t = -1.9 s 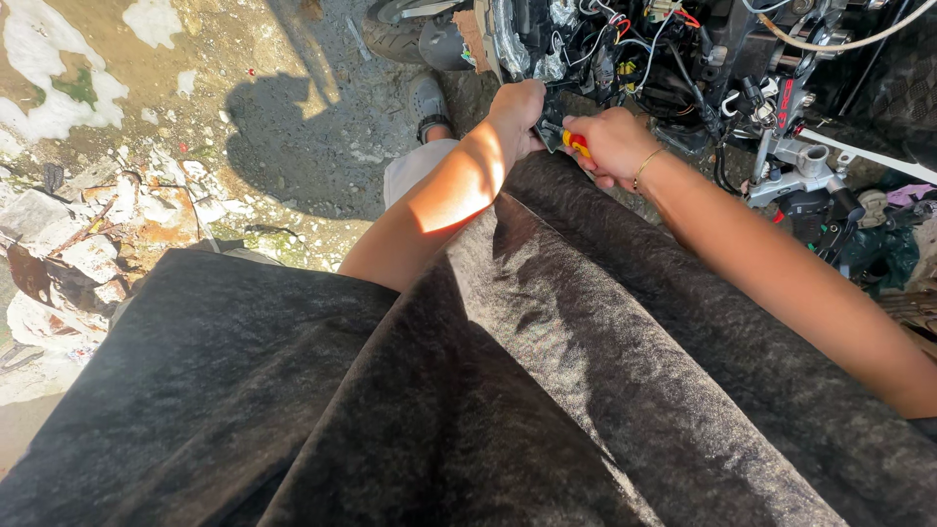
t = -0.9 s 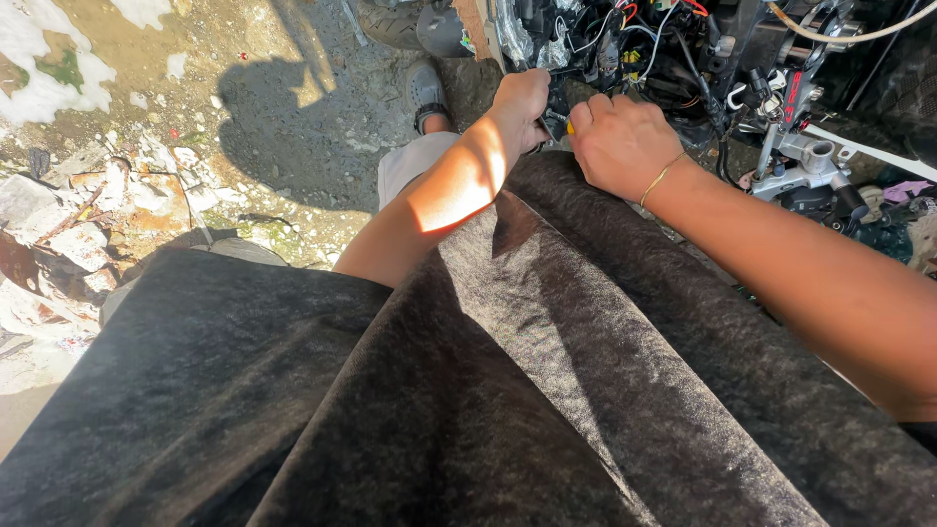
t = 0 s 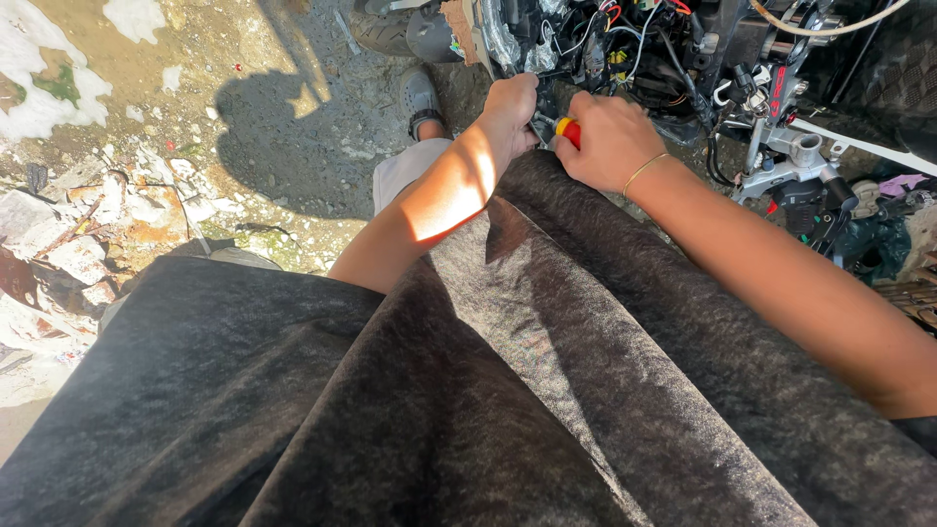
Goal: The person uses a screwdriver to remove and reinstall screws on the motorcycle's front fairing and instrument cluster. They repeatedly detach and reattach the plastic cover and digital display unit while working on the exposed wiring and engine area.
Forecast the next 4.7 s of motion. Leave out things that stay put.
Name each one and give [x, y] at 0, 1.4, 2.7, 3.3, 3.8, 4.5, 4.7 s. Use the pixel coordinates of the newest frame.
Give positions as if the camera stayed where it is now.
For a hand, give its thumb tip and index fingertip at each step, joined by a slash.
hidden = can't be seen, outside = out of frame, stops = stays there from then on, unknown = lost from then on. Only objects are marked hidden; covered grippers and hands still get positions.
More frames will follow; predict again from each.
red and yellow screwdriver: [567, 130] [570, 119] [589, 138] [555, 130] [564, 125] [562, 120] [573, 111]
black front fairing with headlight: [523, 41] [527, 38] outside outside outside outside outside
left hand: [537, 76]/[545, 83] [532, 81]/[542, 88] outside outside outside outside outside
right hand: [561, 133]/[581, 125] [553, 124]/[564, 132] [577, 147]/[576, 147] [529, 125]/[527, 135] [538, 126]/[558, 86] [535, 121]/[556, 83] [541, 111]/[564, 75]

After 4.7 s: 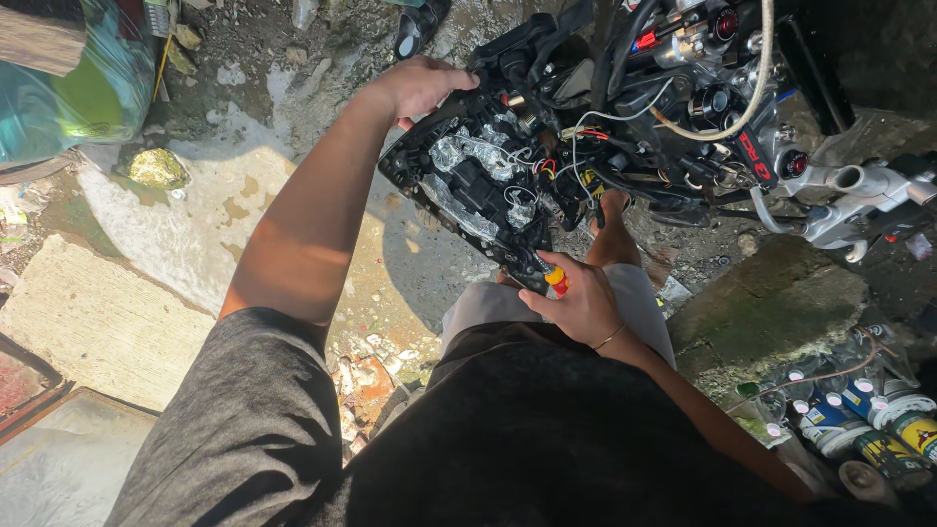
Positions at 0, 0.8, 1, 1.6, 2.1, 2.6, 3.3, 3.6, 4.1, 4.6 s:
red and yellow screwdriver: [556, 278] [548, 276] [550, 280] [549, 271] [555, 273] [560, 267] [561, 283] [557, 299] [579, 294] [577, 288]
black front fairing with headlight: [471, 176] [457, 180] [467, 182] [470, 178] [461, 181] [463, 185] [470, 184] [470, 191] [487, 196] [504, 205]
left hand: [470, 86]/[458, 84] [382, 143]/[414, 133] [386, 138]/[421, 131] [437, 190]/[423, 154] [430, 193]/[422, 152] [432, 196]/[424, 154] [450, 197]/[421, 160] [451, 203]/[427, 165] [472, 201]/[420, 169] [485, 152]/[450, 119]
right hand: [522, 294]/[539, 250] [522, 300]/[533, 260] [521, 303]/[536, 269] [517, 292]/[532, 263] [541, 277]/[541, 260] [545, 269]/[541, 245] [528, 303]/[538, 253] [522, 302]/[528, 275] [547, 293]/[555, 279] [553, 298]/[559, 276]

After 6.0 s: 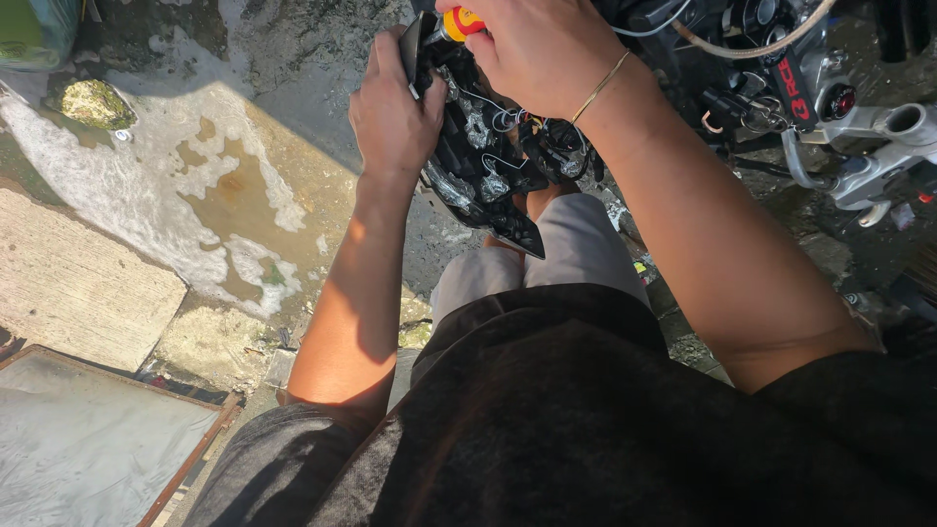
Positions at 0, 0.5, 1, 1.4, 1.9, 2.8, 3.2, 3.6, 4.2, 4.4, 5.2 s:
red and yellow screwdriver: hidden [462, 25] [454, 36] [449, 43] [464, 13] [514, 113] [524, 258] [532, 264] [563, 239] [554, 226] [547, 222]
black front fairing with headlight: [471, 143] [468, 147] [455, 152] [458, 156] [458, 165] [444, 155] [450, 156] [443, 143] [442, 135] stops
left hand: [438, 73]/[400, 30] [437, 72]/[400, 31] [433, 60]/[400, 33] [432, 66]/[399, 33] [434, 69]/[404, 37] [424, 62]/[389, 28] [439, 79]/[389, 34] [429, 124]/[347, 98] [494, 200]/[508, 209] [496, 196]/[514, 209] [501, 190]/[521, 207]

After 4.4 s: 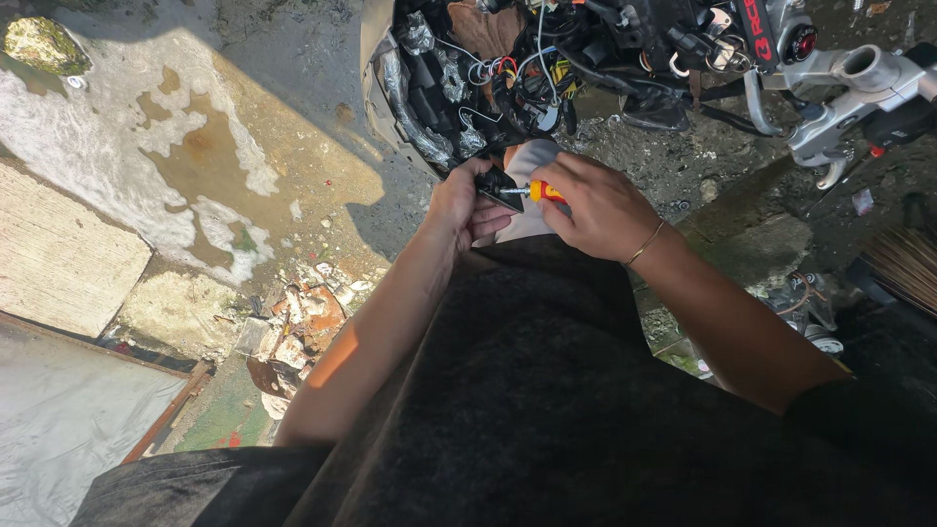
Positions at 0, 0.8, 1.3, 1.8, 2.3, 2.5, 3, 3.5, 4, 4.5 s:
red and yellow screwdriver: [543, 190] [536, 186] [535, 183] [525, 184] [538, 188] [539, 187] [523, 180] [544, 174] [541, 168] [541, 183]
black front fairing with headlight: [427, 95] [435, 94] [435, 100] [426, 102] [434, 98] [433, 97] [431, 94] [434, 94] [432, 94] [445, 104]
left hand: [483, 162]/[501, 177] [488, 155]/[508, 175] [492, 154]/[510, 179] [491, 158]/[508, 175] [492, 158]/[509, 174] [493, 157]/[510, 175] [490, 156]/[511, 174] [492, 158]/[512, 177] [487, 152]/[514, 182] [496, 163]/[518, 192]
right hand: [543, 207]/[537, 181] [546, 197]/[532, 175] [536, 199]/[541, 174] [528, 196]/[541, 177] [525, 180]/[547, 193] [527, 183]/[544, 192] [522, 193]/[540, 176] [520, 179]/[543, 184] [528, 186]/[560, 174] [519, 204]/[544, 190]

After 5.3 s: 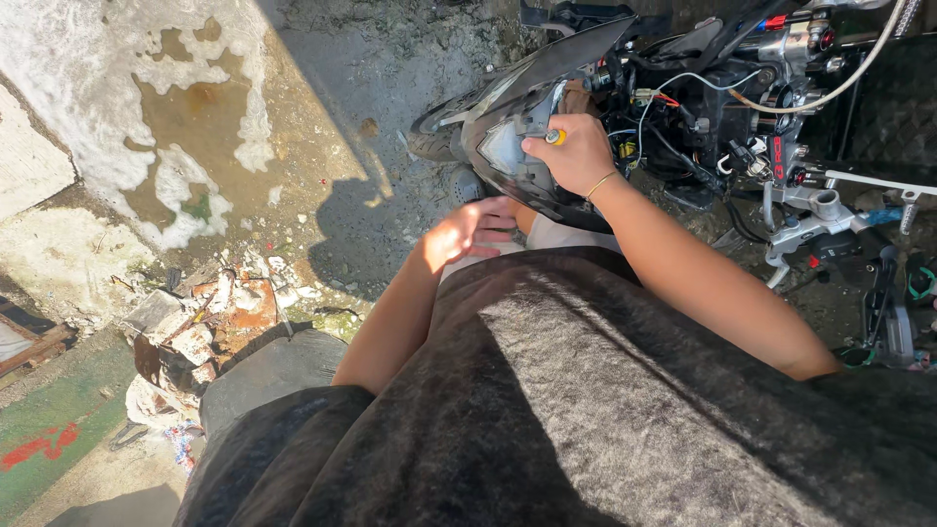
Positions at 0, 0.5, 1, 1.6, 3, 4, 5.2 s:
red and yellow screwdriver: [555, 136] [600, 128] [621, 131] [638, 142] [643, 154] [633, 157] [509, 144]
black front fairing with headlight: [527, 124] [542, 142] [553, 139] [558, 145] [562, 157] [553, 157] [517, 110]
left hand: [502, 197]/[508, 205] [455, 133]/[481, 143] [462, 128]/[483, 140] [467, 130]/[486, 144] [468, 132]/[488, 143] [467, 133]/[486, 148] [472, 111]/[512, 112]
right hand: [525, 145]/[550, 144] [559, 149]/[578, 157] [579, 147]/[600, 157] [593, 158]/[622, 170] [597, 166]/[619, 178] [593, 167]/[615, 180] [480, 146]/[493, 146]

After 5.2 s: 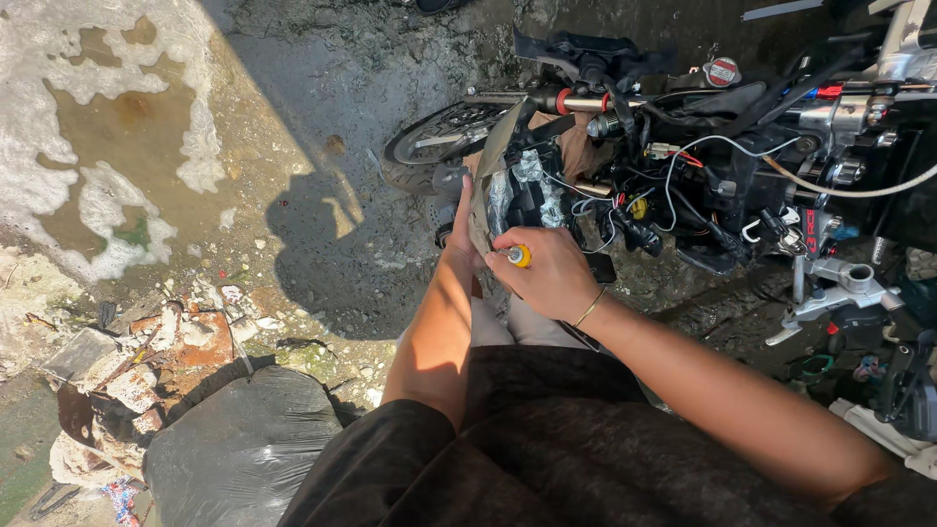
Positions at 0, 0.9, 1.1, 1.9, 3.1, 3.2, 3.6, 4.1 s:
red and yellow screwdriver: [517, 255] [522, 243] [530, 251] [534, 143] [500, 141] [505, 141] [518, 133] [528, 135]
black front fairing with headlight: [515, 198] [535, 183] [549, 195] [529, 213] [526, 223] [527, 222] [531, 225] [530, 231]
left hand: [461, 180]/[501, 181] [464, 155]/[478, 160] [510, 166]/[484, 128] [509, 130]/[484, 115] [516, 133]/[492, 121] [518, 132]/[494, 120] [524, 134]/[500, 122] [523, 138]/[501, 127]
right hand: [488, 259]/[499, 251] [510, 247]/[501, 236] [512, 256]/[506, 247] [534, 157]/[524, 130] [521, 142]/[495, 141] [523, 142]/[498, 140] [527, 139]/[508, 130] [531, 144]/[530, 132]

